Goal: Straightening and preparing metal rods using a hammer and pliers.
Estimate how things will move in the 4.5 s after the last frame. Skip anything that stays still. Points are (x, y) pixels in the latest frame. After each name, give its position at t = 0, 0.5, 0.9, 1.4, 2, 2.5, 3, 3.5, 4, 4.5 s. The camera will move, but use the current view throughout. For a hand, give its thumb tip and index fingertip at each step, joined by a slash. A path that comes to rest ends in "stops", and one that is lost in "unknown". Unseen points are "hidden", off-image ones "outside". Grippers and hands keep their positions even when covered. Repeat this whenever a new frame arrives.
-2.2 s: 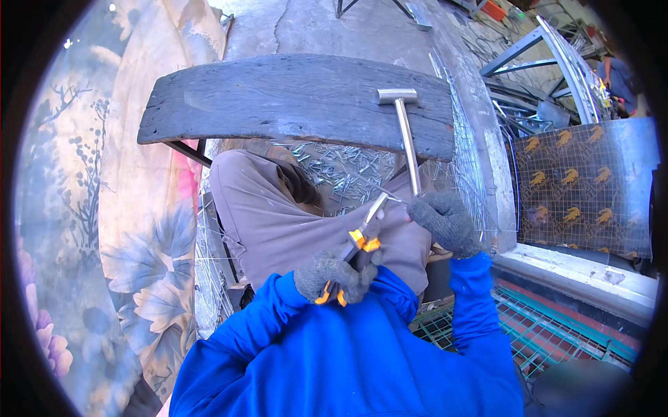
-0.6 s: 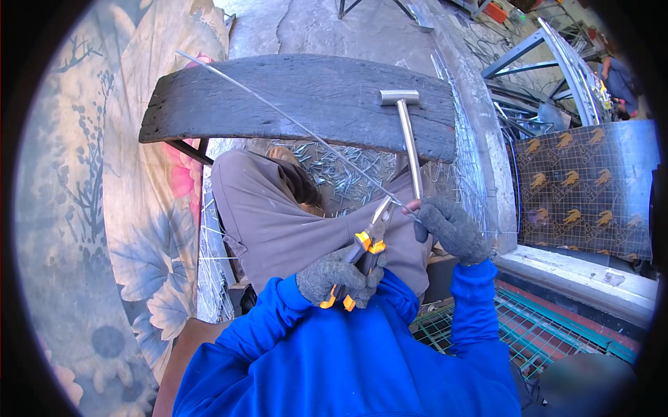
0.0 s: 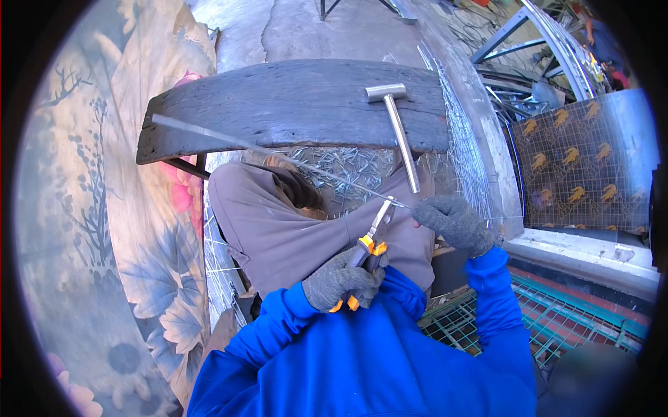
pliers with black and orange handles: (368, 250) (370, 249) (361, 241) (379, 249) (369, 245) (364, 234) (358, 232) (358, 234) (357, 240) (351, 237)
thin metal rod: (290, 160) (280, 140) (303, 114) (332, 85) (286, 105) (253, 149) (296, 135) (336, 125) (378, 117) (366, 123)
left hand: (371, 286)/(383, 268) (369, 286)/(387, 261) (367, 270)/(381, 246) (378, 291)/(395, 251) (371, 283)/(385, 256) (369, 265)/(370, 239) (361, 269)/(379, 243) (360, 266)/(372, 235) (362, 269)/(371, 238) (358, 263)/(365, 234)
right hand: (420, 211)/(415, 218) (415, 209)/(415, 213) (417, 207)/(412, 206) (408, 198)/(400, 181) (414, 210)/(405, 213) (413, 200)/(410, 209) (401, 202)/(396, 191) (413, 179)/(406, 190) (397, 202)/(389, 189) (379, 212)/(376, 192)

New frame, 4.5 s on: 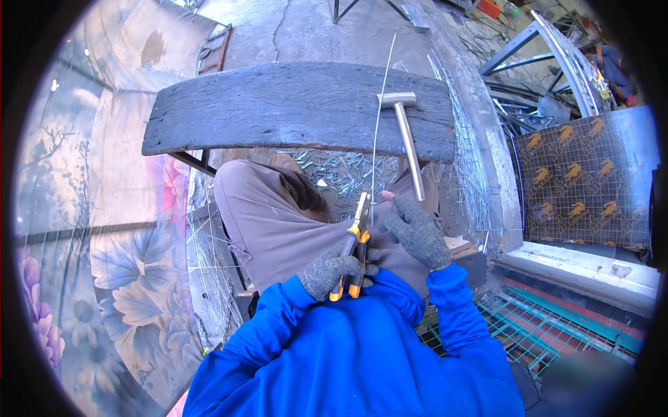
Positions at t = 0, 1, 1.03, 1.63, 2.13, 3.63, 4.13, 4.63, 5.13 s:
pliers with black and orange handles: (356, 244) (350, 239) (350, 240) (356, 239) (358, 240) (357, 244) (358, 239) (338, 221) (294, 136)
thin metal rod: (377, 130) (593, 164) (598, 175) (400, 164) (391, 187) (385, 197) (381, 190) (425, 168) (397, 184)
left hand: (362, 271)/(369, 242) (356, 270)/(369, 231) (355, 270)/(369, 232) (364, 272)/(375, 234) (361, 278)/(374, 239) (362, 281)/(374, 252) (363, 277)/(375, 248) (345, 246)/(358, 222) (307, 156)/(295, 136)
right hand: (385, 220)/(383, 200) (593, 157)/(597, 145) (606, 169)/(610, 157) (421, 209)/(417, 202) (412, 215)/(409, 207) (407, 219)/(405, 218) (416, 216)/(417, 213) (444, 203)/(441, 200) (425, 212)/(422, 208)

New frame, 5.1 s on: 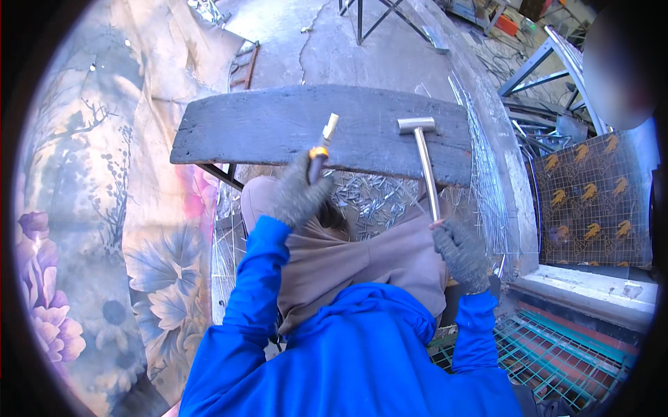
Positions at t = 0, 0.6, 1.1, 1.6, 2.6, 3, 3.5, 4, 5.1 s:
pliers with black and orange handles: (317, 158) (288, 126) stops
steel hammer: (425, 156) (425, 156) (425, 156) (415, 150) (412, 164) (413, 177) (412, 183) (414, 190) (416, 203)
thin metal rod: (410, 206) (357, 233) (388, 174) (340, 160) (358, 167) (369, 164) (375, 154) (371, 156) (379, 158)
left hand: (328, 177)/(319, 158) (310, 147)/(311, 139) (334, 245)/(346, 247) (300, 245)/(307, 244) (338, 255)/(344, 243) (322, 214)/(325, 204) (331, 209)/(329, 199) (328, 209)/(327, 199) (335, 208)/(334, 198)
right hand: (437, 233)/(434, 229) (393, 224)/(387, 213) (360, 221)/(359, 211) (408, 193)/(425, 173) (410, 180)/(401, 182) (410, 192)/(399, 188) (410, 199)/(403, 195) (418, 197)/(406, 204) (417, 211)/(407, 219)

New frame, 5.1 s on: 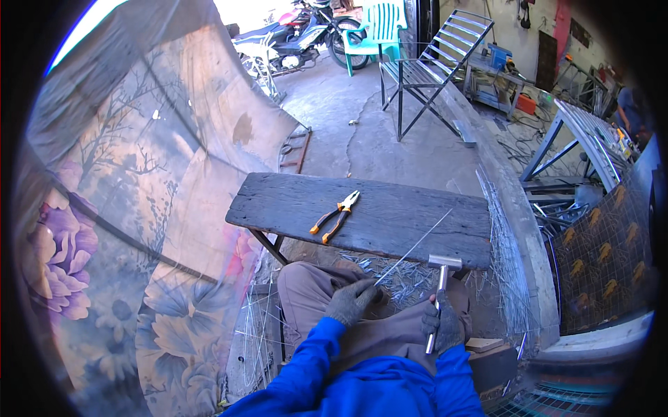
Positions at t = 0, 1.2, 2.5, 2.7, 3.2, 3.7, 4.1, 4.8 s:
steel hammer: (441, 288) (419, 323) (477, 331) (494, 341) (504, 233) (482, 237) (474, 237) (474, 239)
thin metal rod: (413, 248) (410, 239) (428, 231) (420, 237) (431, 251) (421, 253) stops
left hand: (372, 288)/(371, 280) (380, 296)/(378, 290) (400, 293)/(399, 287) (391, 284)/(392, 282) (383, 281)/(378, 277) (373, 279)/(367, 282) stops
right hand: (442, 294)/(433, 301) (409, 342)/(414, 336) (461, 353)/(470, 346) (473, 363)/(482, 361) (495, 246)/(495, 254) (477, 246)/(480, 255) (470, 247)/(474, 256) (474, 246)/(479, 248)

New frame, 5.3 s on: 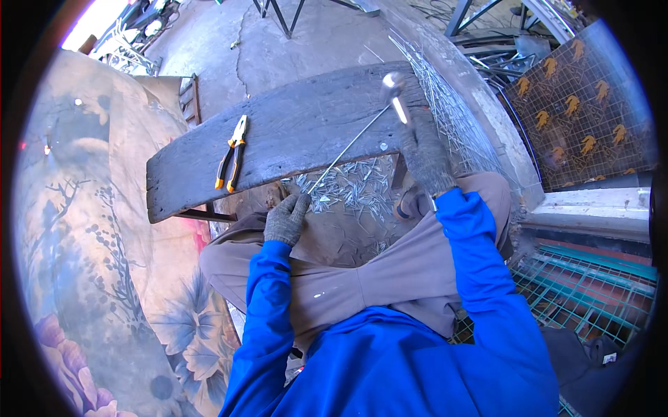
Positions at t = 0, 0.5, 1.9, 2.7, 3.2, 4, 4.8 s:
steel hammer: (400, 109) (398, 111) (389, 114) (372, 140) (380, 136) (395, 120) (375, 134)
thin metal rod: (347, 148) (346, 148) (343, 150) (350, 144) (357, 137) (361, 126) (367, 120)
left hand: (307, 198)/(303, 205) (307, 196)/(303, 203) (306, 195)/(299, 203) (309, 193)/(304, 199) (320, 186)/(313, 189) (330, 174)/(325, 179) (334, 171)/(328, 178)
right hand: (404, 125)/(412, 131) (398, 127)/(405, 130) (386, 140)/(393, 130) (378, 158)/(387, 147) (384, 153)/(395, 147) (391, 145)/(400, 133) (380, 155)/(388, 145)

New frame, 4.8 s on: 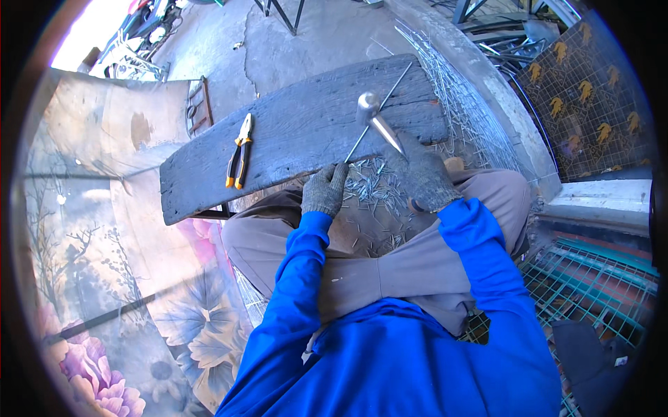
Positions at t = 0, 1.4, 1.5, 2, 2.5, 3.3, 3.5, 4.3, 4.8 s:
steel hammer: (383, 127) (399, 111) (397, 110) (392, 110) (397, 108) (387, 121) (398, 111) (387, 131) (386, 129)
left hand: (344, 165)/(339, 172) (345, 162)/(341, 167) (346, 162)/(342, 168) (329, 190)/(333, 199) (344, 173)/(338, 175) (349, 165)/(344, 168) (350, 163)/(345, 166) (344, 183)/(342, 180) (348, 174)/(343, 171)
right hand: (388, 149)/(398, 138) (397, 122)/(406, 120) (398, 124)/(405, 121) (397, 130)/(405, 124) (398, 130)/(404, 129) (390, 144)/(399, 135) (395, 135)/(404, 127) (391, 151)/(402, 143) (392, 144)/(401, 144)

